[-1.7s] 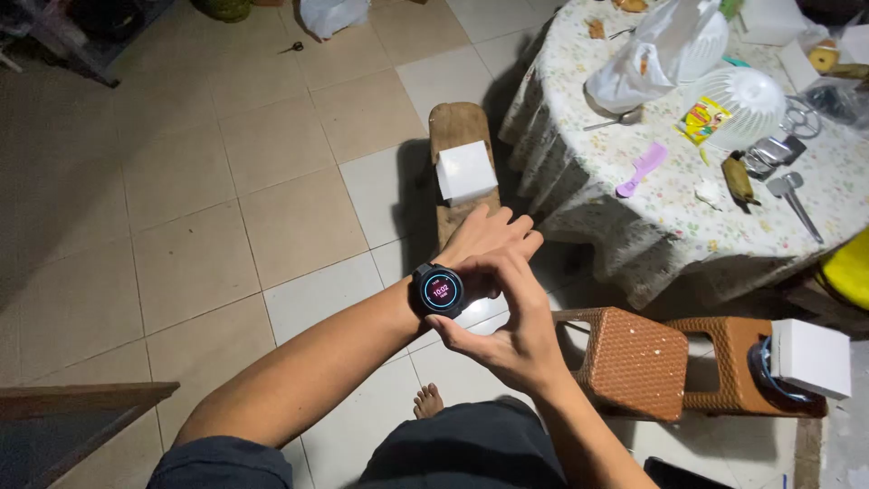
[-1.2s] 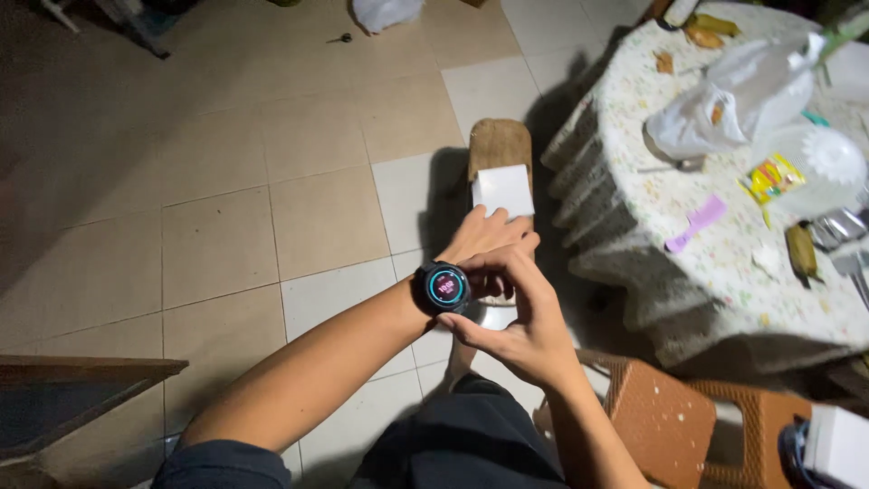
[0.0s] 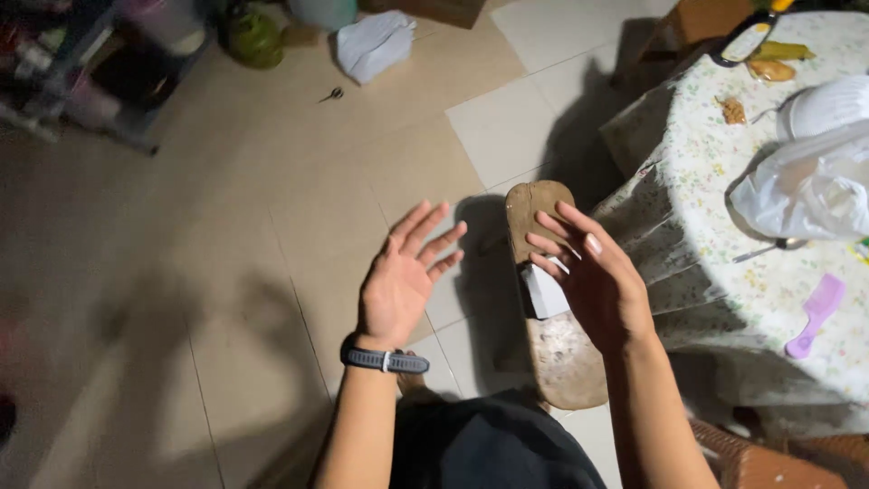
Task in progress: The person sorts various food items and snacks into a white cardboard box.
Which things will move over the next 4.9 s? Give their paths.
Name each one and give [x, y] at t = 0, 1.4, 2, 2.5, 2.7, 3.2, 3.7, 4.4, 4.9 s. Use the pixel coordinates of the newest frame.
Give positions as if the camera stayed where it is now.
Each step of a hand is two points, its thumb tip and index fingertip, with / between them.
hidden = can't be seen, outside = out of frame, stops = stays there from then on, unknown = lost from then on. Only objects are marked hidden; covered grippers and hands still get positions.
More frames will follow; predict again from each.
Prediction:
white cardboard snack box: [546, 289] [546, 289] [546, 289] [546, 289] [546, 289] [574, 191] [579, 185] [616, 116] [611, 106]
left hand: [387, 241]/[427, 202] [504, 120]/[525, 122] [575, 3]/[586, 19] [628, 98]/[633, 111] [601, 141]/[619, 144] [619, 149]/[639, 159] [611, 153]/[617, 164] [614, 96]/[633, 91] [640, 77]/[648, 80]
right hand: [593, 237]/[559, 206] [612, 217]/[619, 203] [642, 82]/[658, 79] [649, 118]/[669, 132] [594, 140]/[631, 160] [585, 186]/[597, 207] [588, 186]/[582, 199] [640, 134]/[635, 143] [641, 136]/[635, 140]

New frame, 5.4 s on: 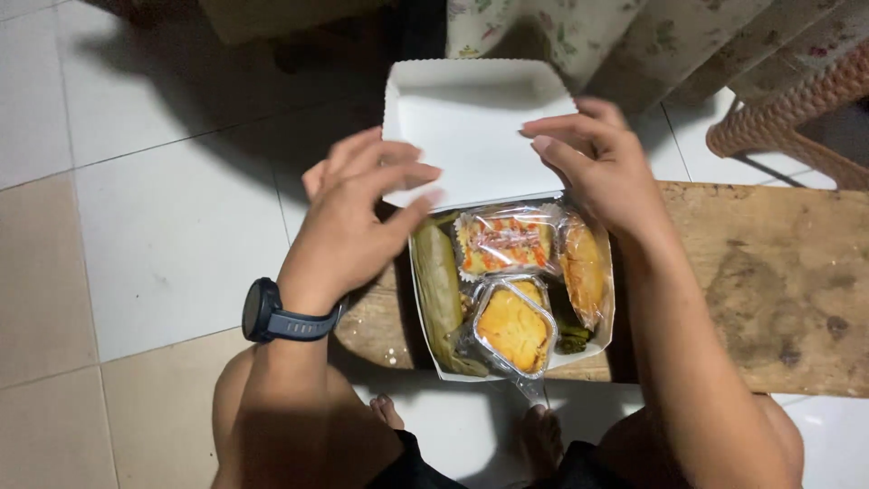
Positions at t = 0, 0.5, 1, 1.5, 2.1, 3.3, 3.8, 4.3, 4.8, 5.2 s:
white cardboard snack box: [505, 251] [512, 237] [509, 225] [509, 225] [509, 225] [511, 234] [526, 231] [534, 227] [516, 219] [489, 222]
yellow cake in square foil cup: [513, 330] [513, 330] [513, 330] [498, 316] [515, 300] [534, 303] stops
plastic-wrapped fried pastry: [582, 268] [582, 268] [582, 268] [582, 268] [582, 268] [582, 268] [582, 268] [617, 246] [667, 228] [572, 245]
left hand: [431, 194]/[430, 169] [456, 177]/[446, 177] [511, 253]/[502, 211] [491, 365]/[489, 292] [461, 293]/[472, 295] [385, 148]/[405, 149] [407, 205]/[425, 166] [424, 163]/[417, 179] [423, 157]/[383, 82] [428, 230]/[399, 187]
right hand: [543, 149]/[537, 128] [544, 163]/[539, 151] [616, 313]/[616, 199] [564, 277]/[590, 174] [569, 363]/[531, 247] [664, 139]/[607, 144] [623, 172]/[614, 140] [594, 261]/[639, 245] [730, 199]/[730, 199] [582, 235]/[598, 224]

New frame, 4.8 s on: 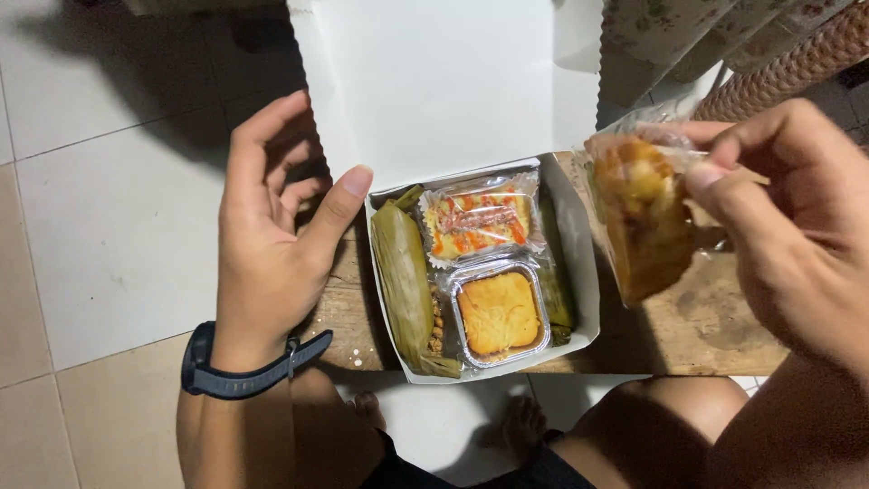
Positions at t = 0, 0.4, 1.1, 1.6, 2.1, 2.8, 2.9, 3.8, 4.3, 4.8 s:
white cardboard snack box: [478, 228] [450, 234] [450, 234] [405, 250] [380, 245] [376, 247] [380, 252] [495, 307] [472, 263] [424, 240]
plastic-wrapped fried pastry: [641, 215] [540, 249] [529, 261] [512, 261] [446, 240] [455, 223] [472, 277] hidden hidden hidden
left hand: [365, 177]/[307, 101] [385, 254]/[346, 212] [487, 299]/[501, 218] [462, 277]/[460, 239] [423, 272]/[403, 244] [238, 208]/[175, 189] [230, 213]/[155, 190] [401, 430]/[369, 310] [395, 446]/[310, 242] [393, 370]/[364, 275]
right hand: [703, 170]/[704, 169] [552, 233]/[568, 218] [556, 214]/[580, 203] [530, 240]/[563, 215] [459, 265]/[455, 210] [460, 263]/[438, 211] [468, 262]/[447, 203] [630, 334]/[572, 224] [582, 306]/[567, 151] [529, 347]/[499, 210]

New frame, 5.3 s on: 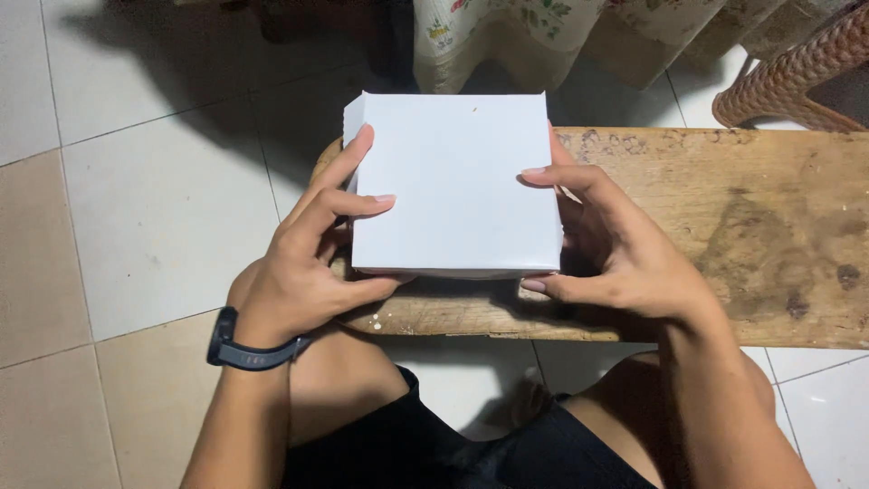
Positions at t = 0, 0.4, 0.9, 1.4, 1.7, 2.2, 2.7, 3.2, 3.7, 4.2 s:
white cardboard snack box: [455, 183] [463, 174] [502, 169] [499, 172] [485, 175] [483, 175] [473, 180] [429, 187] [423, 210] [429, 216]
left hand: [406, 281]/[391, 210] [425, 272]/[400, 197] [439, 285]/[437, 189] [456, 288]/[459, 210] [475, 297]/[478, 226] [500, 282]/[526, 237] [483, 280]/[511, 245] [375, 317]/[371, 254] [329, 200]/[336, 153] [362, 211]/[330, 133]
right hand: [541, 289]/[528, 181] [541, 300]/[541, 181] [568, 293]/[576, 172] [589, 259]/[586, 169] [582, 279]/[604, 148] [557, 287]/[579, 154] [536, 275]/[569, 152] [519, 309]/[523, 178] [517, 215]/[525, 162] [517, 221]/[569, 148]

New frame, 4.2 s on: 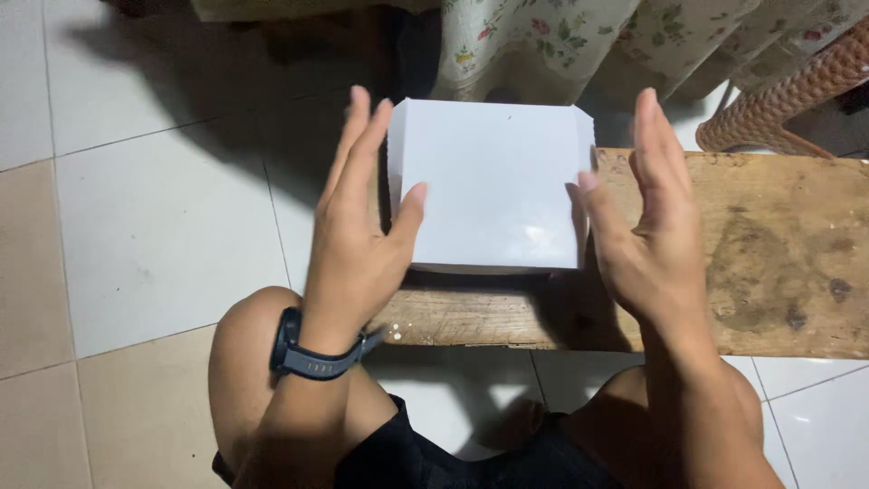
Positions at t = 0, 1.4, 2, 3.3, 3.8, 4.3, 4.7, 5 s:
white cardboard snack box: [492, 186] [500, 179] [516, 185] [759, 246] [801, 265] [794, 386] stops
left hand: [424, 186]/[385, 109] [438, 170]/[410, 122] [476, 160]/[415, 105] [770, 216]/[739, 129] [863, 236]/[847, 170] [820, 234]/[809, 152] outside/[604, 411] outside
right hand: [581, 183]/[627, 107] [546, 183]/[600, 102] [575, 148]/[598, 92] [821, 235]/outside outside [838, 274]/outside [866, 421]/[818, 337] outside/[352, 303]

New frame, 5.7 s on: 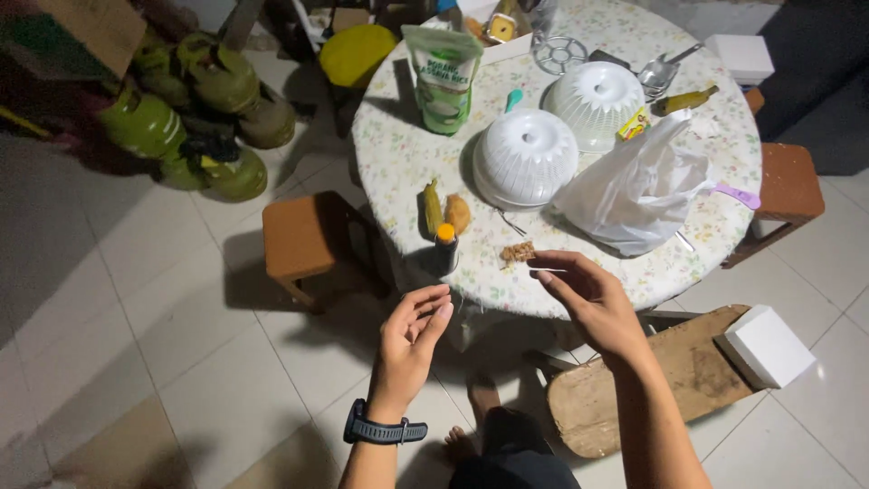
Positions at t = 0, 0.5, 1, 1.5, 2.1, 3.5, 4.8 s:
green and white cassava rice pouch: [443, 82] [443, 82] [443, 82] [443, 82] [463, 81] [445, 122] [445, 122]
left hand: [447, 310]/[446, 291] [483, 208]/[478, 191] [457, 81]/[456, 75] [418, 29]/[420, 26] [431, 82]/[441, 58] [419, 82]/[427, 63] [438, 34]/[440, 24]
right hand: [543, 278]/[534, 259] [576, 181]/[567, 169] [556, 75]/[552, 64] [506, 26]/[505, 27] [479, 73]/[472, 75] [456, 88]/[479, 84] [475, 70]/[485, 69]

